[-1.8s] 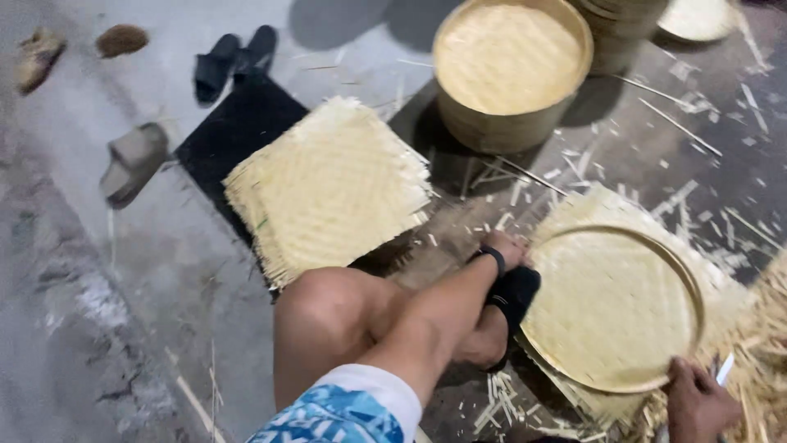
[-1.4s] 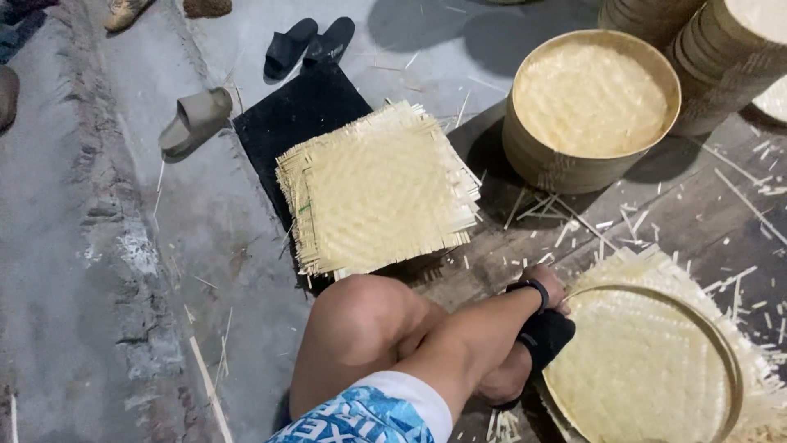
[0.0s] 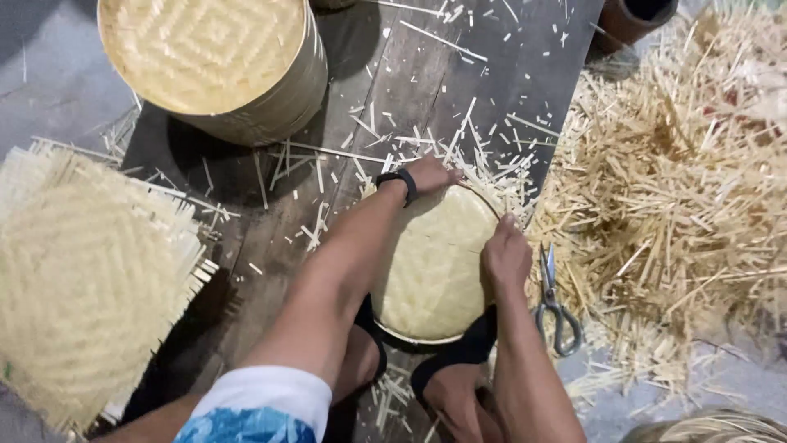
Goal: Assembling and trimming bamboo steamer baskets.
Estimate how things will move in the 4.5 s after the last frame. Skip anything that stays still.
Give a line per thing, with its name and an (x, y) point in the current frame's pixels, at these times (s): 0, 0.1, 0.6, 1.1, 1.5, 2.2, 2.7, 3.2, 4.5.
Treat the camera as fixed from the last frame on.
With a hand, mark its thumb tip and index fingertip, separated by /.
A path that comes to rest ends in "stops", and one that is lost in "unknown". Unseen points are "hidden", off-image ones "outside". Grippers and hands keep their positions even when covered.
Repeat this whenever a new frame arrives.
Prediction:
woven bamboo mat: (437, 261) (442, 268) (426, 273) (428, 334) (428, 334) (481, 327) (464, 347) (458, 336) (462, 351)
bamboo hoop: (437, 261) (442, 268) (426, 277) (428, 349) (428, 349) (475, 327) (458, 344) (452, 333) (463, 351)
round wooden mold: hidden hidden hidden hidden hidden (450, 304) (437, 318) (432, 307) (433, 323)
metal scissors: (552, 305) (552, 305) (552, 305) (552, 305) (552, 305) (552, 305) (530, 337) (517, 342) (524, 327)
left hand: (460, 183)/(448, 183) (465, 179)/(441, 169) (402, 192)/(389, 212) (497, 351)/(502, 351) (472, 336)/(465, 326) (347, 220)/(377, 220) (486, 286)/(419, 259) (474, 319)/(468, 272) (444, 377)/(479, 331)
right hand: (512, 223)/(508, 237) (513, 218)/(500, 238) (505, 226)/(495, 253) (695, 350)/(708, 354) (545, 398)/(548, 396) (562, 321)/(541, 321) (521, 365)/(542, 356) (512, 349)/(535, 339) (520, 338)/(541, 344)

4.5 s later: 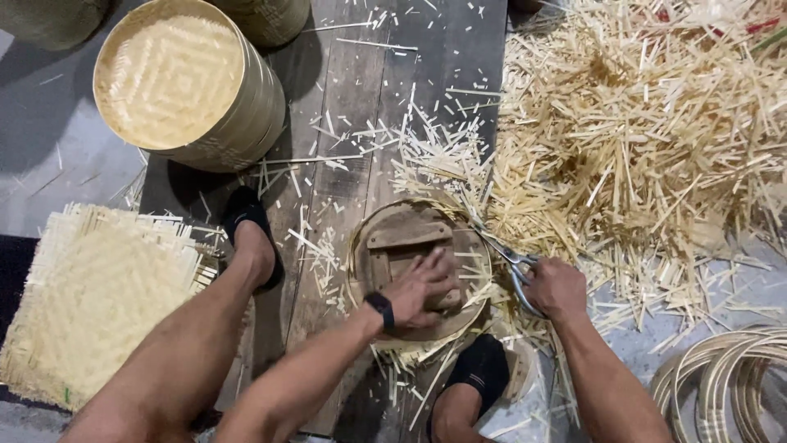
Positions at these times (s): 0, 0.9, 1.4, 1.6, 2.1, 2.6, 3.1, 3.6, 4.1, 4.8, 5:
metal scissors: (510, 261) (511, 257) (495, 253) (498, 255) (502, 260) (503, 249) (493, 251) (488, 251) (494, 246) (538, 251) (548, 263)
left hand: (439, 320)/(464, 272) (433, 325)/(440, 269) (467, 273)/(410, 236) (465, 284)/(421, 231) (453, 313)/(438, 245) (428, 331)/(450, 262) (470, 285)/(424, 251) (456, 324)/(437, 266) (428, 344)/(440, 282) (404, 329)/(434, 293) (443, 224)/(437, 223)
right hand: (513, 275)/(538, 278) (505, 274)/(532, 270) (506, 272)/(526, 264) (511, 271)/(525, 266) (512, 266)/(527, 263) (505, 263)/(525, 255) (494, 265)/(522, 256) (504, 263)/(524, 255) (511, 261)/(528, 260) (526, 271)/(553, 275) (538, 294)/(574, 279)

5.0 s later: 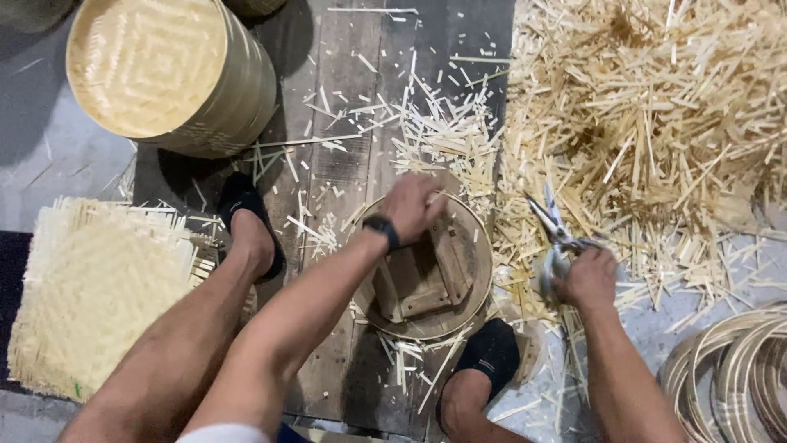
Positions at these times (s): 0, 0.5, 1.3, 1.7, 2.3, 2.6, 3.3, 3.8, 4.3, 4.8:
woven bamboo mat: (421, 265) (416, 268) (432, 243) (412, 253) (345, 213) (370, 201) (359, 161) (47, 72) (29, 68) (21, 70)
bamboo hoop: (421, 265) (416, 268) (432, 243) (412, 253) (345, 213) (370, 201) (359, 161) (47, 72) (29, 68) (21, 70)
round wooden mold: (421, 267) (418, 269) (434, 243) (418, 248) (478, 315) (450, 272) (439, 249) (451, 226) stops
left hand: (445, 205)/(439, 204) (452, 204)/(447, 205) (398, 306)/(397, 302) (391, 297)/(380, 274) (330, 194)/(339, 174) (311, 124)/(317, 146) (358, 215)/(361, 213) (175, 139)/(185, 118) stops
right hand: (549, 272)/(587, 255) (484, 272)/(488, 279) (488, 293)/(490, 296) (468, 273)/(488, 259) (510, 255)/(480, 235) (503, 273)/(473, 259) (502, 292)/(487, 290) (516, 278)/(506, 281) stops

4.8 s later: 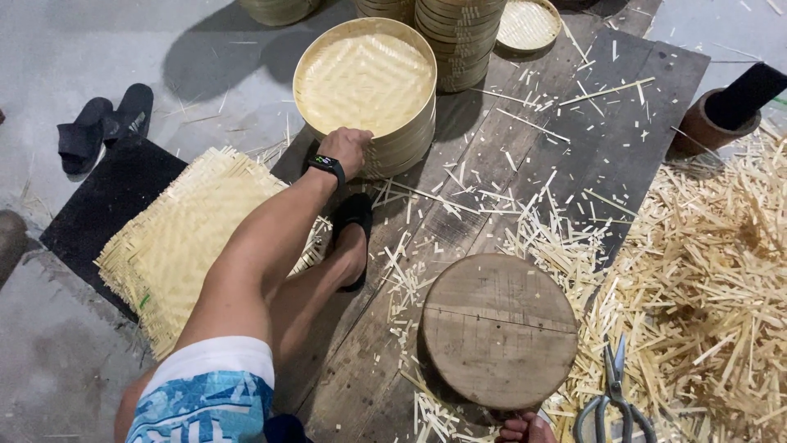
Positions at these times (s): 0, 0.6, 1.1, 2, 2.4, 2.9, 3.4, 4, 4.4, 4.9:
woven bamboo mat: (365, 80) (398, 113) stops
bamboo hoop: (365, 80) (398, 113) stops
round wooden mold: (499, 332) (511, 334) (508, 318) (504, 312) (500, 308) hidden hidden hidden hidden hidden
woven bamboo mat: (203, 244) (203, 244) (182, 104) (510, 323) (560, 366) (516, 311) (491, 302) (502, 322) (548, 344) (548, 344)
left hand: (355, 150)/(370, 139) (299, 282)/(281, 226) (176, 205)/(186, 184) (446, 292)/(425, 284) (525, 413)/(528, 409) (451, 291)/(438, 274) (444, 279)/(426, 268) (455, 291)/(434, 274) (509, 299)/(481, 240) (635, 335)/(661, 411)
right hand: (543, 415)/(526, 409) (549, 413)/(538, 411) (558, 402)/(542, 399) (531, 364)/(566, 351) (505, 390)/(511, 374) (514, 361)/(536, 333) outside outside outside (668, 410)/(765, 437)

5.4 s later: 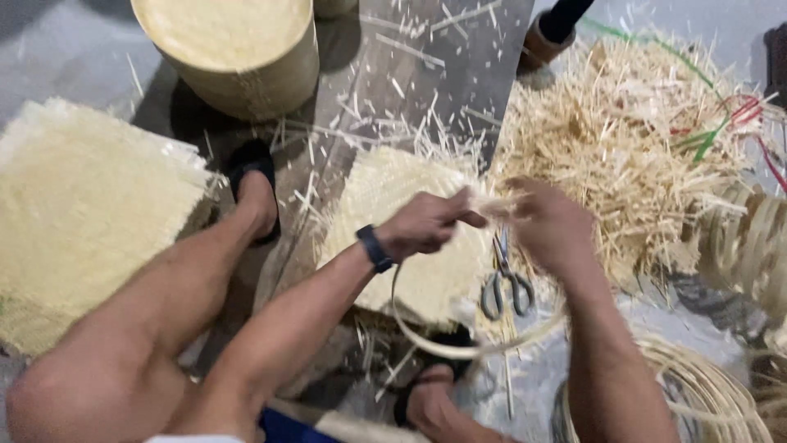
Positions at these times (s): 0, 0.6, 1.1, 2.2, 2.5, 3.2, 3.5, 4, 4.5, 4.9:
woven bamboo mat: (406, 240) (406, 240) (406, 240) (406, 240) (406, 240) (440, 227) (418, 229) (410, 238) (400, 227) (412, 217)
bamboo hoop: (482, 277) (459, 243) (419, 229) (414, 235) (404, 233) (426, 238) (415, 236) (406, 244) (398, 231) (412, 220)
left hand: (457, 183)/(444, 229) (397, 138)/(390, 161) (348, 194)/(345, 185) (346, 215)/(344, 203) (345, 208)/(342, 201) (442, 172)/(438, 171) (429, 178)/(427, 174) (424, 167)/(409, 162) (383, 156)/(373, 170) (335, 155)/(332, 167)
right hand: (500, 214)/(515, 194) (556, 233)/(547, 216) (485, 243)/(494, 222) (475, 255)/(479, 255) (471, 256)/(474, 255) (369, 285)/(387, 248) (427, 215)/(428, 202) (461, 183)/(458, 185) (464, 196)/(450, 213) (577, 235)/(579, 235)

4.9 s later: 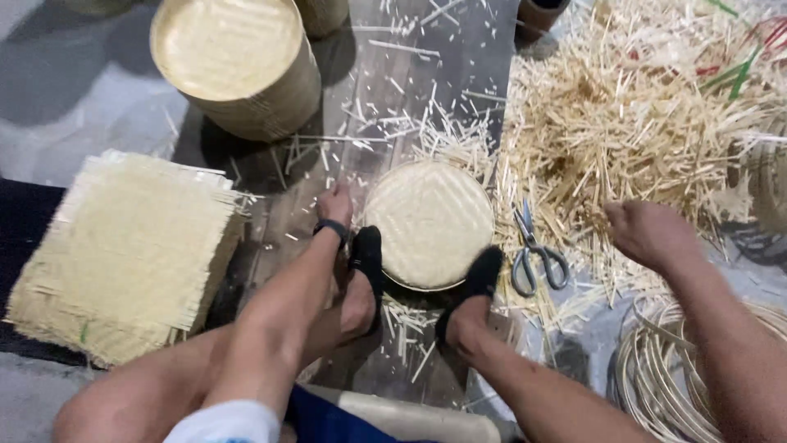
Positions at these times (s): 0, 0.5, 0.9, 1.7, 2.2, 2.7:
round wooden mold: hidden hidden (403, 197) (399, 244) (410, 235) (410, 240)
metal scissors: (534, 251) (534, 251) (534, 251) (490, 261) (504, 278) (494, 255)
woven bamboo mat: (429, 225) (384, 253) (393, 213) (393, 245) (405, 236) (406, 243)
bamboo hoop: (429, 229) (383, 255) (394, 211) (394, 246) (406, 238) (407, 243)
left hand: (342, 182)/(343, 193) (326, 208)/(330, 216) (302, 170)/(327, 162) (437, 227)/(390, 203) (451, 259)/(429, 210) (440, 278)/(435, 221)
right hand: (600, 218)/(605, 215) (454, 262)/(455, 265) (507, 245)/(489, 234) (496, 288)/(511, 274) (493, 289)/(511, 285) (500, 262)/(511, 256)

